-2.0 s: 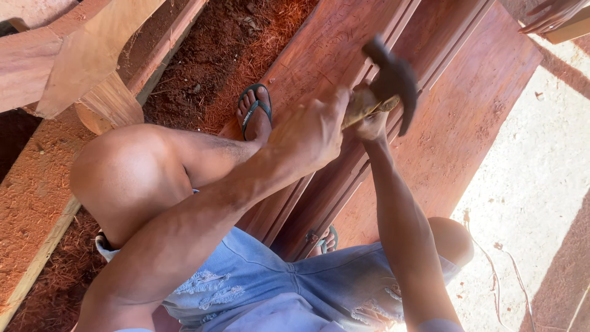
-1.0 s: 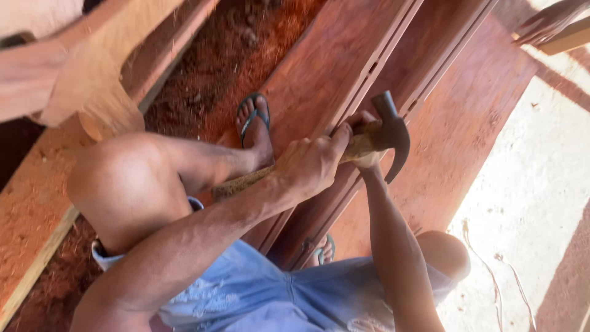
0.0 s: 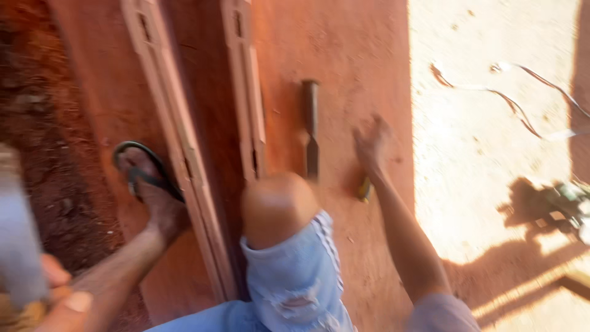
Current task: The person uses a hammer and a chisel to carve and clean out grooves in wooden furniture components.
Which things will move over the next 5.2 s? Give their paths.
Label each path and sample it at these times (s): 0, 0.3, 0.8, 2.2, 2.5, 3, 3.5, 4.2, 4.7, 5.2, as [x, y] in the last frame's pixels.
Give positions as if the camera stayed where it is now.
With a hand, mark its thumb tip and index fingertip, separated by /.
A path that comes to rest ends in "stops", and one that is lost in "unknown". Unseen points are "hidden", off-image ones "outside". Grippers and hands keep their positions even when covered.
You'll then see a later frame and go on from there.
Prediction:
claw hammer with wooden handle: [18, 277] [73, 192] outside outside [2, 234] outside outside [20, 213] [95, 186] outside
yellow and black screwdriver: [365, 187] [373, 168] hidden [96, 197] [134, 197] [124, 134] [100, 136] [156, 93] [242, 67] [264, 65]
left hand: [165, 192]/[149, 173] [116, 184]/[107, 187] outside outside outside outside outside outside [44, 61]/[38, 92] outside
right hand: [356, 134]/[374, 120] [371, 167]/[389, 148] [386, 109]/[388, 109] [122, 147]/[158, 158] [143, 170]/[157, 176] [76, 51]/[123, 74] [93, 85]/[133, 119] [118, 38]/[156, 60] [250, 75]/[261, 66] [304, 101]/[296, 86]

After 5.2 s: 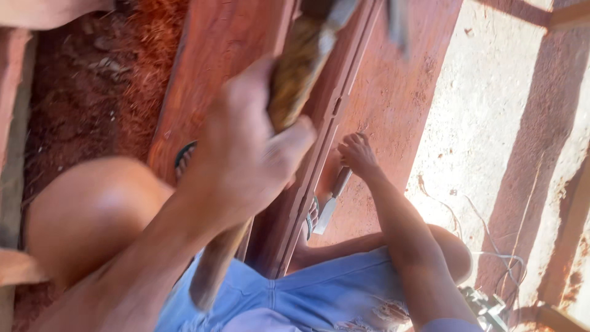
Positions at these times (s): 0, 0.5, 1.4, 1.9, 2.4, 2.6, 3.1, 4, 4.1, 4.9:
claw hammer with wooden handle: [272, 129] [280, 24] [340, 101] [351, 102] [350, 99] [362, 92] [440, 100] [363, 128] [347, 124] [323, 138]
wide chisel with wooden handle: [334, 196] [347, 178] [433, 93] [435, 94] [436, 49] [429, 53] [430, 99] [360, 155] [393, 108] [400, 121]
left hand: [301, 120]/[290, 115] [301, 31]/[295, 30] [367, 101]/[368, 79] [371, 107]/[374, 89] [363, 108]/[364, 97] [374, 98]/[372, 90] [437, 112]/[447, 87] [364, 137]/[370, 125] [348, 133]/[353, 122] [327, 151]/[336, 137]
right hand: [341, 161]/[340, 148] [343, 167]/[356, 150] [431, 59]/[429, 68] [440, 65]/[440, 74] [391, 37]/[405, 57] [389, 41]/[401, 58] [390, 80]/[389, 83] [340, 137]/[345, 137] [376, 100]/[369, 99] [366, 109]/[371, 123]

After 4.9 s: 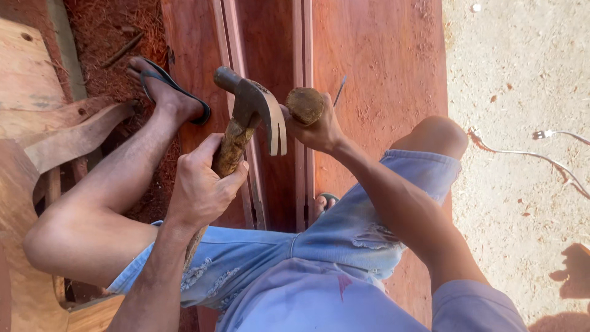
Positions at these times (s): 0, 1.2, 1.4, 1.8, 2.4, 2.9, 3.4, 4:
claw hammer with wooden handle: [228, 157] [234, 172] [236, 173] [237, 173] [293, 153] [312, 135] [230, 162] [230, 171]
wide chisel with wooden handle: [306, 111] [312, 121] [312, 119] [318, 118] [335, 98] [338, 92] [318, 151] [335, 42]
left hand: [239, 165]/[239, 152] [249, 178]/[247, 170] [250, 176]/[247, 170] [250, 177]/[246, 167] [277, 167]/[286, 136] [284, 150]/[294, 120] [253, 158]/[256, 144] [248, 149]/[242, 144]
right hand: [281, 111]/[292, 121] [284, 126]/[291, 126] [282, 128]/[287, 116] [286, 129]/[299, 131] [285, 115]/[297, 107] [292, 110]/[297, 100] [301, 162]/[308, 150] [330, 2]/[339, 9]

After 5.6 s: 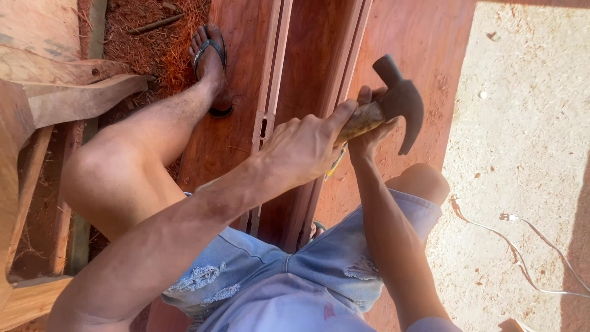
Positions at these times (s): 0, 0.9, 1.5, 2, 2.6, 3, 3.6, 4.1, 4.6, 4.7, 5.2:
claw hammer with wooden handle: [332, 136] [314, 153] [270, 182] [276, 186] [286, 192] [293, 192] [334, 164] [274, 187] [232, 207] [235, 203] [229, 215]
wide chisel with wooden handle: [371, 106] [350, 115] [367, 126] [359, 178] [364, 180] [358, 149] [346, 172] [336, 190] [346, 116] [331, 98] [329, 72]
left hand: [337, 143]/[354, 105] [316, 158]/[331, 132] [278, 190]/[276, 178] [286, 193]/[282, 184] [287, 197]/[295, 181] [294, 192]/[311, 175] [326, 174]/[338, 146] [284, 200]/[299, 183] [249, 196]/[241, 191] stops
right hand: [365, 89]/[377, 91] [330, 112]/[338, 112] [349, 104]/[348, 124] [353, 165]/[349, 178] [352, 166]/[350, 177] [347, 160]/[353, 161] [338, 131]/[356, 110] [323, 177]/[329, 179] [369, 80]/[362, 90] [356, 69]/[346, 68] [343, 52]/[327, 44]

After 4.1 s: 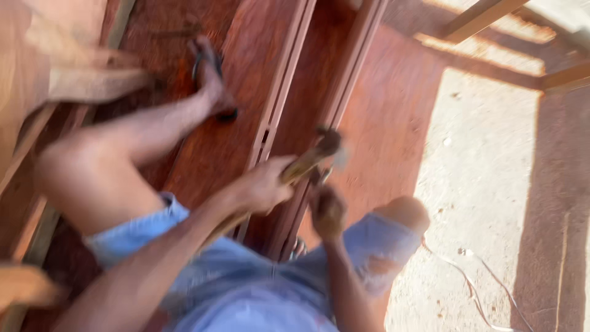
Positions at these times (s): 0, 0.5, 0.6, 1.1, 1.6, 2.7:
claw hammer with wooden handle: [281, 180] [229, 206] [232, 202] [227, 211] [216, 218] [242, 132]
wide chisel with wooden handle: [325, 201] [347, 128] [337, 113] [337, 93] [295, 68] [282, 112]
left hand: [290, 191]/[303, 180] [246, 197]/[240, 191] [249, 195]/[242, 189] [246, 193]/[241, 186] [234, 197]/[230, 190] [233, 137]/[238, 116]
right hand: [315, 188]/[320, 191] [369, 101]/[361, 110] [360, 92]/[349, 92] [351, 78]/[336, 72] [272, 64]/[280, 77] [254, 99]/[264, 101]

